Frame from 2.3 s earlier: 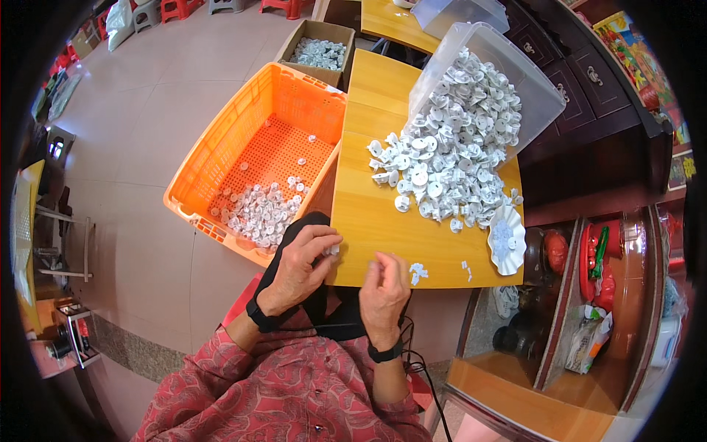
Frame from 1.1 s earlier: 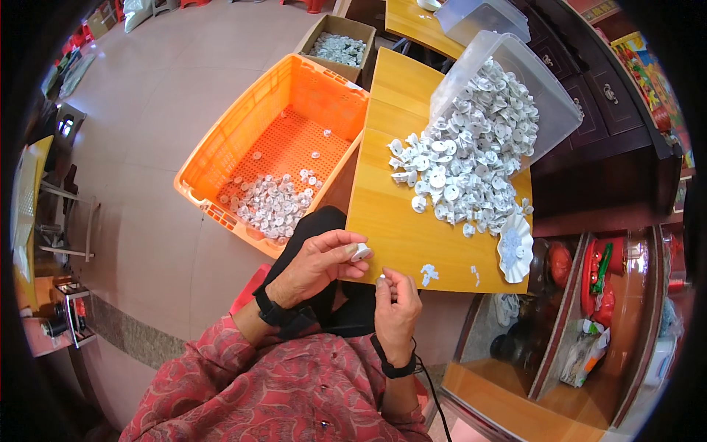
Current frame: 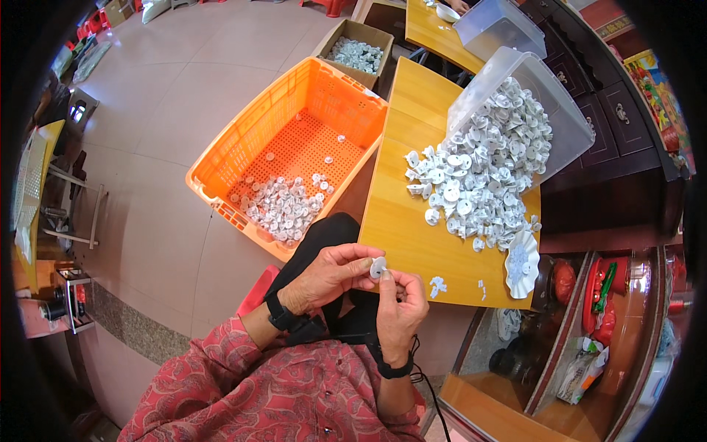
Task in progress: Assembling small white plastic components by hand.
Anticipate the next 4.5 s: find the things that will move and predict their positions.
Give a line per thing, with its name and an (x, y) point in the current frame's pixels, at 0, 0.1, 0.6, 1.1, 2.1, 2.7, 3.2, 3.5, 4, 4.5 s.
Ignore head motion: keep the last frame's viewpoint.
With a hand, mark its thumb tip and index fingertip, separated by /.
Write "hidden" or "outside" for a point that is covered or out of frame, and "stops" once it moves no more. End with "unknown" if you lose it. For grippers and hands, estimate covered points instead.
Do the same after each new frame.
white round plastic part: (378, 267) (379, 267) (378, 269) (379, 270) (354, 242) hidden hidden hidden hidden hidden
white round plastic part: (432, 217) (432, 217) (432, 217) (432, 217) (432, 217) (396, 244) (389, 254) (384, 260) (376, 271) (374, 276)
tiny white plastic insert: hidden hidden hidden hidden hidden hidden hidden (441, 287) (441, 299) (424, 291)
left hand: (366, 259)/(379, 255) (366, 260)/(380, 253) (370, 266)/(380, 260) (371, 265)/(381, 260) (349, 236)/(358, 228) (359, 257)/(362, 234) (372, 277)/(381, 264) (370, 277)/(376, 264) (373, 278)/(374, 262) (362, 263)/(374, 264)
right hand: (387, 274)/(389, 277) (385, 273)/(387, 276) (384, 275)/(388, 279) (385, 278)/(387, 280) (400, 259)/(402, 258) (403, 255)/(404, 238) (434, 292)/(438, 280) (443, 308)/(446, 292) (440, 305)/(447, 299) (422, 295)/(426, 293)

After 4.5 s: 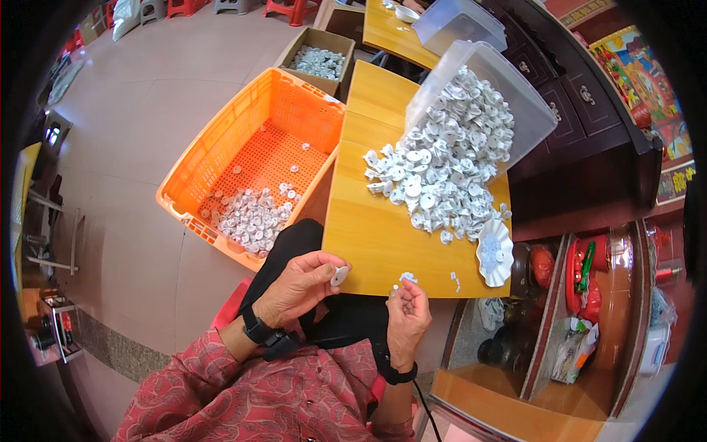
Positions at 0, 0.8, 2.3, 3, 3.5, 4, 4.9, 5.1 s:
white round plastic part: (339, 275) (345, 273) (346, 276) (345, 277) (343, 273) (279, 216) hidden hidden
white round plastic part: (374, 188) (374, 188) (374, 188) (374, 188) (374, 188) (374, 188) (356, 230) (330, 249)
tiny white plastic insert: (395, 287) (359, 276) hidden hidden hidden hidden hidden hidden
left hand: (328, 264)/(340, 264) (339, 272)/(350, 261) (344, 281)/(355, 263) (346, 281)/(354, 266) (342, 278)/(353, 263) (282, 216)/(283, 207) (321, 248)/(326, 238) (326, 254)/(332, 242)
right hand: (394, 292)/(398, 289) (360, 277)/(362, 273) (355, 283)/(359, 284) (358, 283)/(361, 284) (355, 281)/(355, 282) (360, 258)/(363, 250) (361, 235)/(364, 224) (336, 256)/(341, 240)

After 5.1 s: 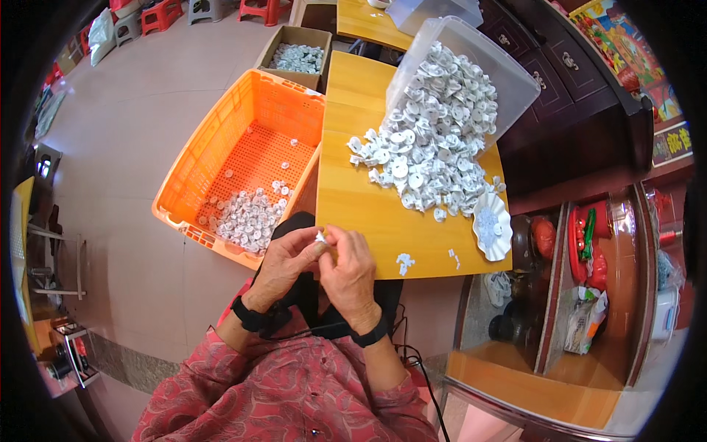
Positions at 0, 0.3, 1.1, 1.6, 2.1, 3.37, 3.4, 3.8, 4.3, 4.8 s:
white round plastic part: (321, 239) (318, 240) (319, 242) (324, 247) (339, 261) (340, 265) (340, 265) (340, 265) (336, 263) (335, 261)
tiny white plastic insert: hidden hidden (409, 259) (402, 273) (367, 276) (352, 269) (352, 270) (350, 268) (347, 267) hidden
left hand: (319, 244)/(324, 232) (318, 246)/(324, 235) (320, 248)/(324, 236) (321, 250)/(330, 238) (333, 265)/(345, 246) (335, 266)/(347, 252) (335, 267)/(347, 252) (338, 270)/(349, 255) (334, 260)/(346, 252) (334, 259)/(345, 254)
right hand: (329, 246)/(331, 229) (374, 269)/(375, 259) (413, 273)/(415, 261) (403, 283)/(407, 270) (372, 276)/(371, 272) (355, 274)/(360, 258) (355, 274)/(360, 258) (351, 275)/(354, 261) (349, 271)/(358, 255) (342, 267)/(351, 258)

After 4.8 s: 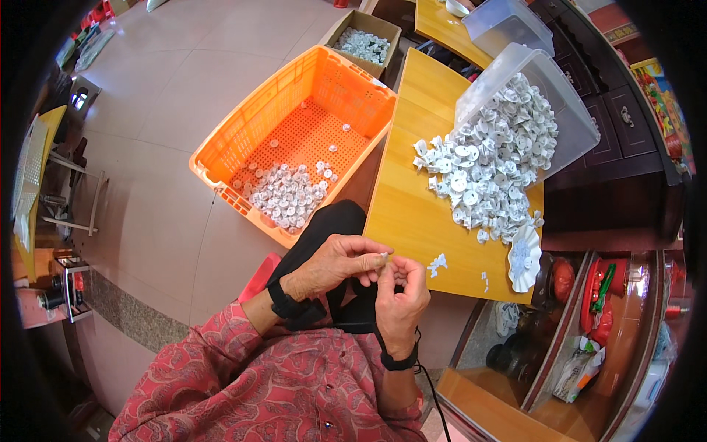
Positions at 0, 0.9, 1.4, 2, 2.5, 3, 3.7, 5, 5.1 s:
white round plastic part: (433, 183) (433, 183) (425, 189) (386, 227) (370, 241) (370, 242) (374, 248) (371, 260) (370, 259)
tiny white plastic insert: hidden hidden hidden hidden (431, 267) (432, 281) (423, 271) (396, 263) (404, 261)
left hand: (381, 257)/(391, 254) (312, 189)/(314, 184) (329, 200)/(329, 194) (364, 238)/(369, 224) (365, 237)/(372, 230) (366, 239)/(373, 233) (368, 242)/(378, 238) (381, 264)/(384, 264) (381, 261)/(384, 263)
right hand: (385, 267)/(396, 260) (428, 238)/(438, 216) (425, 210)/(427, 188) (391, 231)/(394, 227) (430, 280)/(435, 270) (431, 293)/(435, 284) (423, 274)/(425, 266) (398, 268)/(404, 262) (404, 265)/(407, 261)

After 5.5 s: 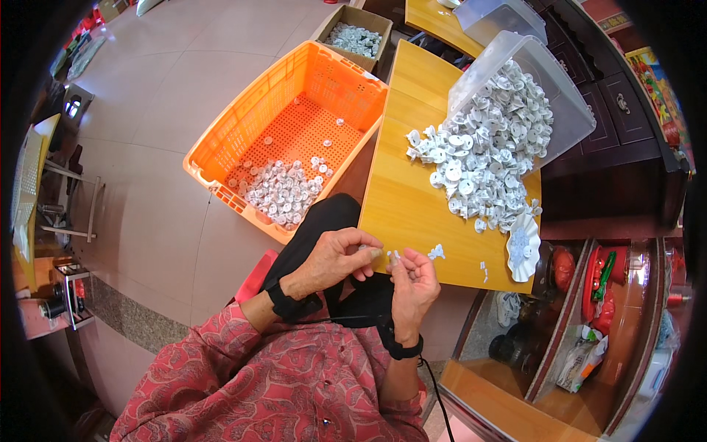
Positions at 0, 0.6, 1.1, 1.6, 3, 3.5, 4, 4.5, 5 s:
white round plastic part: (368, 250) (374, 248) (378, 246) (381, 250) (379, 252) (379, 251) (329, 203) hidden hidden
left hand: (376, 250)/(379, 251) (377, 251)/(378, 255) (373, 244)/(387, 230) (375, 253)/(388, 236) (376, 257)/(386, 243) (375, 255)/(386, 244) (334, 203)/(334, 196) (311, 186)/(309, 179) (362, 234)/(367, 227)
right hand: (396, 259)/(405, 251) (383, 262)/(395, 248) (396, 262)/(411, 254) (389, 260)/(401, 252) (388, 257)/(399, 251) (390, 254)/(400, 249) (412, 259)/(418, 257) (375, 270)/(393, 255) (383, 276)/(387, 269)

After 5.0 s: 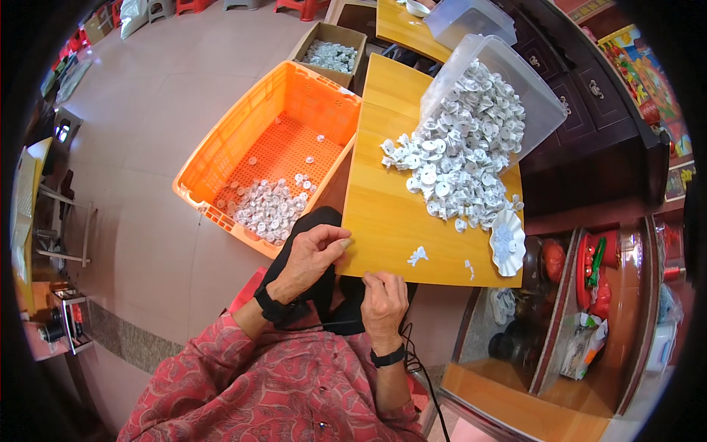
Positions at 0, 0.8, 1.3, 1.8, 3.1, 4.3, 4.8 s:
white round plastic part: hidden (434, 207) (426, 214) (365, 236) (354, 245) (360, 247) (359, 250)
left hand: (344, 242)/(349, 236) (349, 251)/(352, 245) (350, 250)/(352, 245) (354, 257)/(355, 235) (349, 244)/(354, 235) stops
right hand: (369, 281)/(371, 274) (408, 250)/(411, 249) (425, 224)/(427, 222) (373, 250)/(375, 245) (377, 255)/(380, 253) (370, 258)/(372, 258) (370, 257)/(379, 259)

